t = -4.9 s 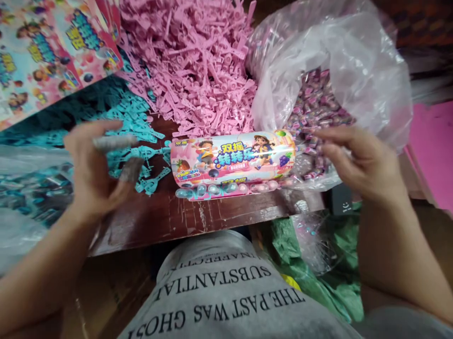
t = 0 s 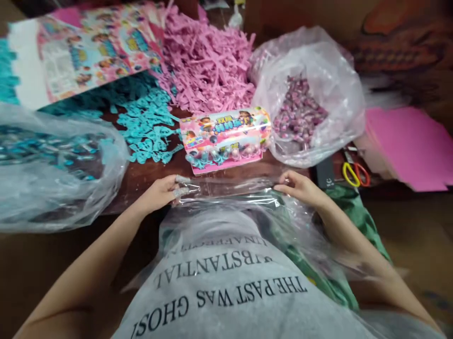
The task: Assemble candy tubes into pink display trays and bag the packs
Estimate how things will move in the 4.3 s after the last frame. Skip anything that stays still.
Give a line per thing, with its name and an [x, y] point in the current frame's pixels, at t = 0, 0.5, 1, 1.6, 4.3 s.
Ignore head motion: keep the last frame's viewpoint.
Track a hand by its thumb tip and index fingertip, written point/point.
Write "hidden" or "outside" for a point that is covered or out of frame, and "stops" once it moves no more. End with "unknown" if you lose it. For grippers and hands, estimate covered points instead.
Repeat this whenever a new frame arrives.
filled candy display box: [225, 139] [225, 139] [228, 181] [234, 185] [210, 158]
clear plastic wrapping bag: [230, 217] [208, 240] [221, 247] [224, 237] [215, 161]
left hand: [190, 191]/[187, 185] [189, 199]/[185, 195] unknown
right hand: [275, 185]/[280, 183] [258, 201]/[255, 184] [274, 217]/[264, 219] [288, 194]/[279, 190] unknown

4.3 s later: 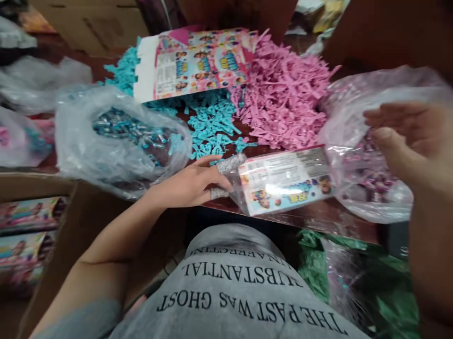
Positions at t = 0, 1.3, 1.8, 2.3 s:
filled candy display box: [285, 181] hidden [285, 175] [281, 171]
clear plastic wrapping bag: [276, 181] hidden [276, 176] [279, 170]

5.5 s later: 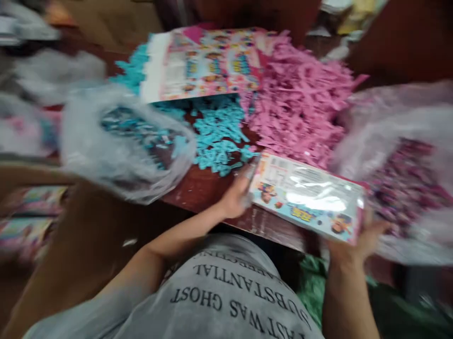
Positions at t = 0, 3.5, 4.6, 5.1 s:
printed folding display carton with white inside: [202, 66] outside [286, 144] [289, 206]
left hand: [252, 193]/[257, 165] [139, 116]/[138, 121] unknown
right hand: [372, 204]/[347, 186] outside [442, 78]/[414, 115] [278, 208]/[288, 216]

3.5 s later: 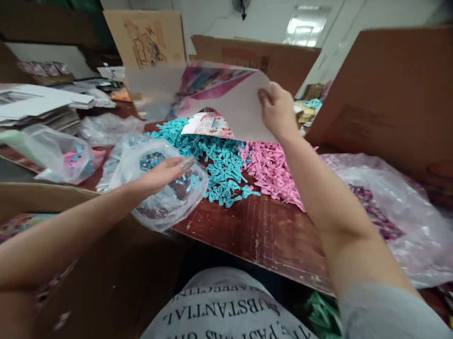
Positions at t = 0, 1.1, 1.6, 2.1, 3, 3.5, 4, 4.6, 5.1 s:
printed folding display carton with white inside: [202, 99] [295, 185] [288, 229] [293, 223] [288, 234] [287, 230] [291, 235] [301, 245] [315, 240]
right hand: [258, 89]/[253, 89] [321, 157]/[328, 168] [278, 232]/[287, 241] [369, 221]/[370, 198] [290, 222]/[291, 227] [279, 214]/[289, 215] [280, 221]/[289, 215] [288, 225]/[296, 230] [316, 213]/[314, 222]

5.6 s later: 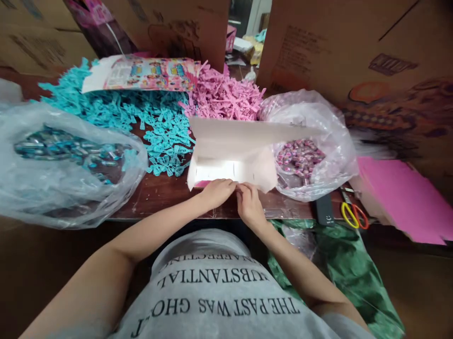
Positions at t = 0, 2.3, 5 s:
pink cardboard insert sheet: [403, 196] [403, 196] outside
right hand: [237, 194]/[232, 185] [340, 166]/[331, 163] outside

